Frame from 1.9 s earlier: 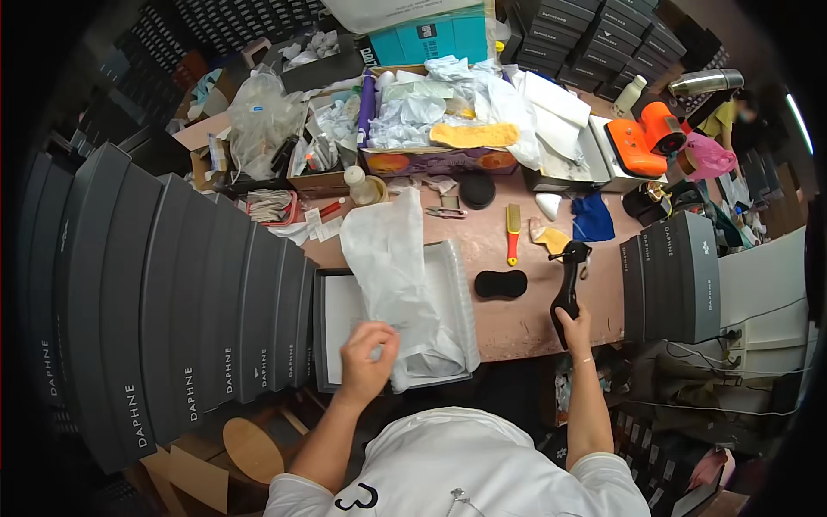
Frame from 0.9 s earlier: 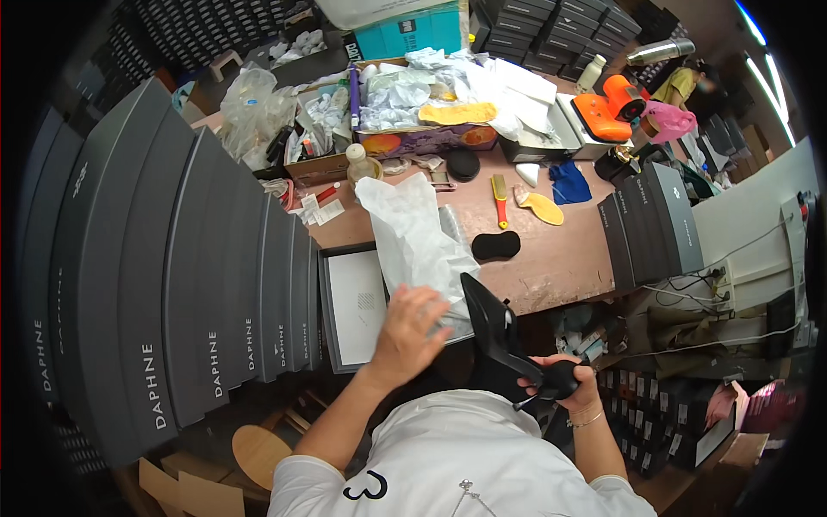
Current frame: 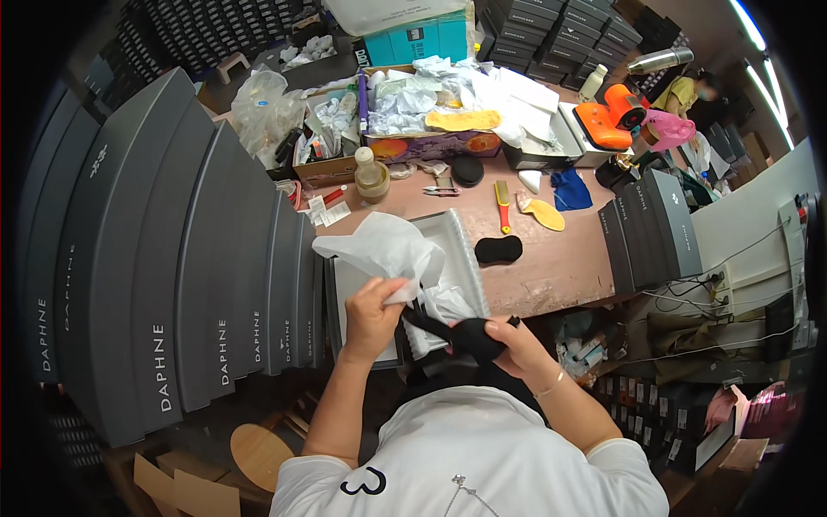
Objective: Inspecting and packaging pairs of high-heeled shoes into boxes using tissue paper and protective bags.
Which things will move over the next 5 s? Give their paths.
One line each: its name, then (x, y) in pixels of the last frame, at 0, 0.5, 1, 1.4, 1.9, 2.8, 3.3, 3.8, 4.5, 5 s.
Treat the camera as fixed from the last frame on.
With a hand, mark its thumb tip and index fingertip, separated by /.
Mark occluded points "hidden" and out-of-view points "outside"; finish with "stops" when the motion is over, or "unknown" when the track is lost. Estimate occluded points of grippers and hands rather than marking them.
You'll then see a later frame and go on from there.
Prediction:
black high-heeled shoe: (455, 335) (467, 314) (491, 267) (562, 261) (534, 249) (534, 249) (576, 236) (465, 319) (415, 287) (399, 275)
white protective shoe bag: (385, 252) (394, 248) (511, 263) (566, 255) (526, 251) (535, 251) (578, 238) (466, 322) (419, 283) (407, 272)
shoe wrapped in a white bag: (442, 304) (442, 304) (442, 304) (442, 304) (428, 282) hidden hidden hidden hidden hidden
gray shoebox base: (442, 278) (442, 278) (442, 278) (442, 278) (442, 278) (442, 278) (442, 278) (442, 278) (428, 289) (430, 277)
white ribbed foam sheet: (455, 258) (455, 258) (455, 258) (455, 258) (451, 259) (462, 248) (494, 214) (494, 214) (494, 214) (547, 200)
left hand: (401, 295)/(403, 281) (421, 280)/(422, 270) (542, 339)/(562, 320) (488, 368)/(482, 364) (406, 345)/(409, 351) (449, 304)/(442, 282) (482, 275)/(482, 271) (436, 311)/(433, 271) (455, 292)/(417, 274) (432, 286)/(442, 281)
right hand: (489, 323)/(460, 330) (521, 309)/(493, 311) (529, 294)/(525, 275) (545, 293)/(545, 284) (436, 318)/(439, 308) (518, 254)/(526, 237) (607, 208)/(601, 199) (527, 326)/(499, 314) (481, 305)/(476, 314) (486, 321)/(486, 314)

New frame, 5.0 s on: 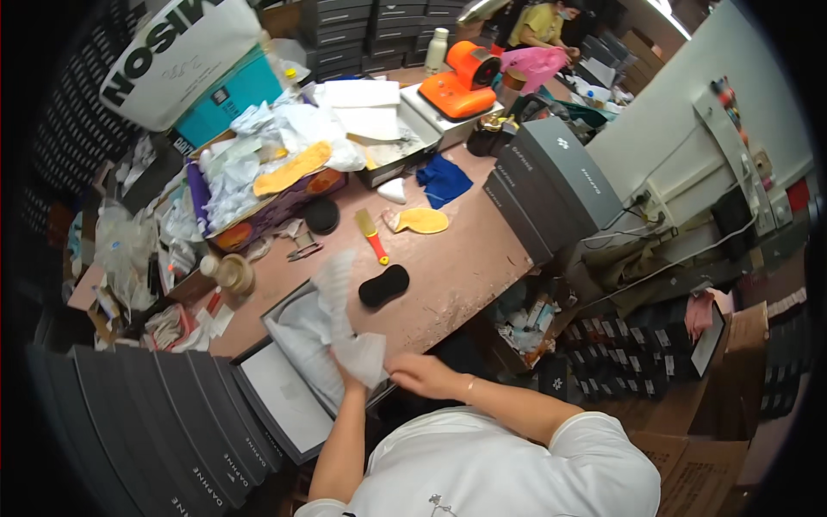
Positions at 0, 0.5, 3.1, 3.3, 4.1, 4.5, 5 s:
gray shoebox base: (329, 343) (329, 343) (558, 185) (567, 174) hidden hidden (581, 172)
gray shoebox lid: (284, 398) (287, 395) (594, 161) (608, 152) hidden hidden (600, 153)
white ribbed foam sheet: (344, 310) (279, 377) hidden hidden hidden hidden hidden
gray shoebox base: (106, 465) (106, 465) (106, 465) (106, 465) (106, 465) (106, 465) (248, 427)
left hand: (341, 347)/(351, 335) (341, 407)/(325, 401) (314, 471)/(292, 456) (326, 480)/(309, 467) unknown
right hand: (399, 372)/(396, 363) (336, 377)/(305, 337) (568, 165)/(572, 126) (578, 166)/(585, 130) outside outside (370, 515)/outside

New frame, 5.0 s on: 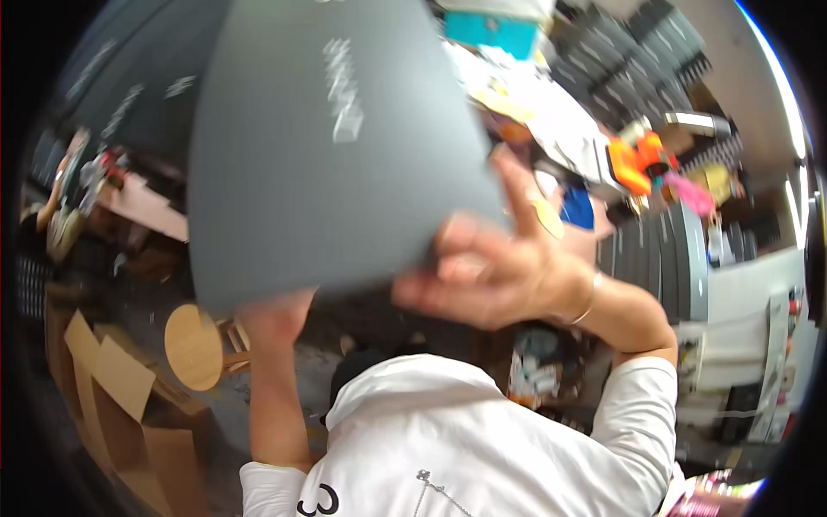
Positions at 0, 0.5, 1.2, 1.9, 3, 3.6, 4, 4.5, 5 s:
gray shoebox base: (329, 185) (413, 262) (431, 246) (452, 219) stops
gray shoebox lid: (339, 149) (422, 247) (435, 238) (352, 211) (342, 219) stops
white ribbed foam sheet: hidden hidden hidden (448, 227) (468, 240) (460, 232) (421, 226) (443, 231) (449, 242)
left hand: (247, 257)/(282, 228) (381, 234)/(382, 234) (397, 251)/(390, 250) (343, 202)/(334, 182) (434, 276)/(439, 266) (391, 235)/(381, 224) (376, 191)/(374, 197) (430, 239)/(424, 195) (406, 208)/(417, 207)
right hand: (429, 263)/(399, 265) (466, 266)/(466, 263) (490, 216)/(490, 221) (441, 261)/(457, 227) (556, 250)/(569, 235) (391, 254)/(399, 222) (444, 251)/(448, 248) (450, 250)/(474, 223) (486, 245)/(485, 238)

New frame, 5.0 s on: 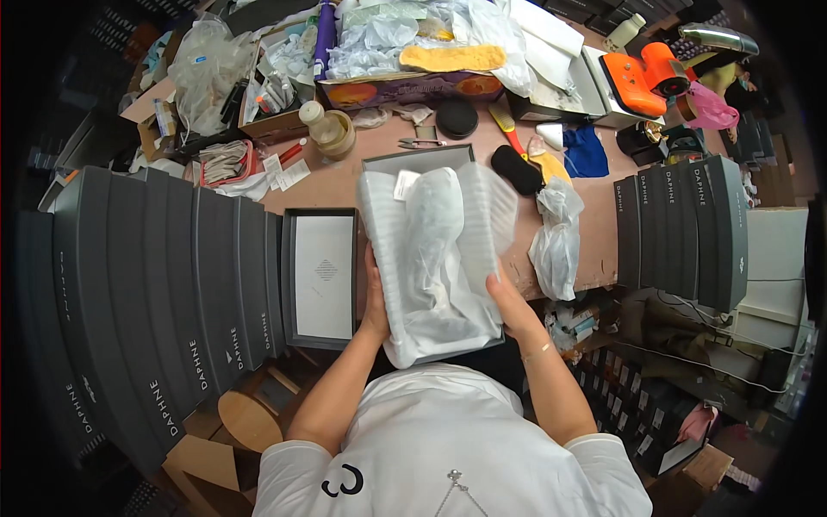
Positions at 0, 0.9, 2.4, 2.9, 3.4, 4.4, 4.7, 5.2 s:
gray shoebox base: (429, 252) (411, 247) stops
white ribbed foam sheet: (437, 265) (422, 244) stops
black high-heeled shoe: (434, 246) (356, 264) (371, 335) (375, 307) (363, 283) (358, 325) (353, 344) (369, 346)
white protective shoe bag: (434, 258) (368, 251) (288, 226) stops
crumpled tissue paper wad: hidden hidden hidden (372, 284) (397, 269) hidden hidden hidden
left hand: (369, 261)/(384, 238) (312, 241)/(336, 222) (324, 309)/(379, 312) (337, 290)/(376, 293) (328, 281)/(370, 281) (312, 308)/(349, 284) (306, 263)/(328, 267) (330, 270)/(352, 263)
right hand: (480, 275)/(476, 251) (398, 302)/(386, 286) (374, 317)/(358, 269) (398, 296)/(394, 253) (393, 276)/(400, 234) (320, 298)/(339, 291) (306, 333)/(330, 313) (348, 344)/(365, 330)

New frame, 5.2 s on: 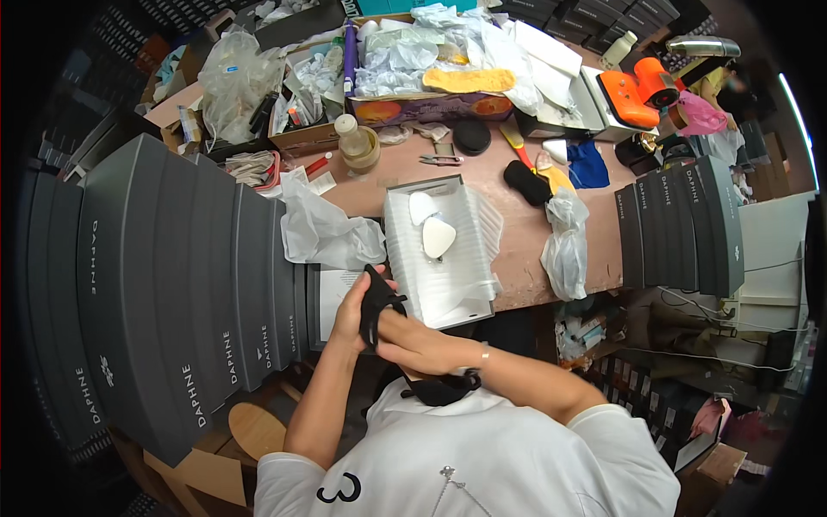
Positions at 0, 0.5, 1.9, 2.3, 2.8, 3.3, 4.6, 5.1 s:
black high-heeled shoe: (401, 343) (396, 321) (410, 336) (380, 303) (433, 325) (336, 278) stops
black high-heeled shoe: (566, 246) (566, 246) (566, 246) (566, 246) (566, 246) (566, 251) (546, 265) (418, 256)
white protective shoe bag: (566, 246) (566, 246) (566, 246) (566, 246) (566, 246) (566, 251) (422, 260) (445, 207)
crumpled tissue paper wad: hidden hidden (437, 244) (409, 277) (429, 290) hidden hidden hidden
white toe insert: (438, 237) (437, 239) hidden (372, 279) hidden hidden hidden hidden
crumpled tissue paper wad: hidden hidden hidden hidden hidden hidden (526, 253) (418, 244)
left hand: (363, 270)/(382, 265) (374, 321)/(409, 312) (384, 311)/(408, 309) (356, 299)/(389, 291) (406, 308)/(435, 313) (384, 265)/(381, 248) (355, 264)/(359, 260) (385, 250)/(439, 252)
right hand: (382, 339)/(395, 329) (449, 248)/(446, 243) (400, 295)/(379, 254) (417, 281)/(412, 258) (412, 307)/(424, 243) (559, 271)/(579, 249) (569, 274)/(570, 259) (444, 298)/(450, 266)

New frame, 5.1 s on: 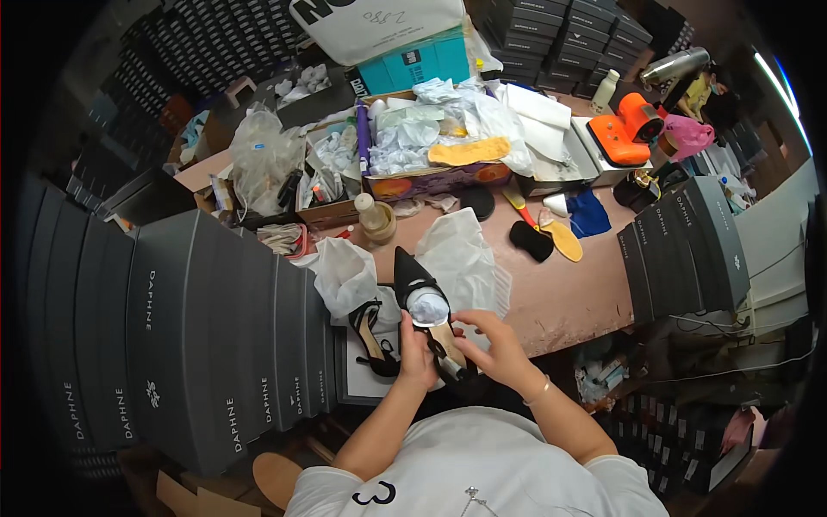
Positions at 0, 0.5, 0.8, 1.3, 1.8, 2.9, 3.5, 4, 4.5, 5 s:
black high-heeled shoe: (430, 317) (406, 346) (408, 351) (394, 354) (409, 358) (405, 404) (404, 394) (420, 370) (430, 373) (411, 372)
white toe insert: hidden (400, 337) (404, 340) (445, 293) (453, 304) hidden hidden (425, 357) (416, 354) (403, 356)
left hand: (402, 313)/(450, 312) (375, 341)/(419, 338) (380, 342)/(422, 338) (369, 350)/(409, 346) (375, 355)/(408, 341) (365, 365)/(402, 357) (363, 357)/(406, 353) (401, 356)/(423, 345) (413, 358)/(428, 353) (403, 358)/(430, 364)
right hand: (454, 350)/(458, 323) (422, 321)/(419, 309) (438, 324)/(440, 313) (444, 327)/(440, 323) (388, 370)/(397, 357) (427, 390)/(423, 388) (445, 350)/(447, 345) (443, 355)/(435, 342) (431, 360)/(423, 347) (462, 310)/(453, 298)

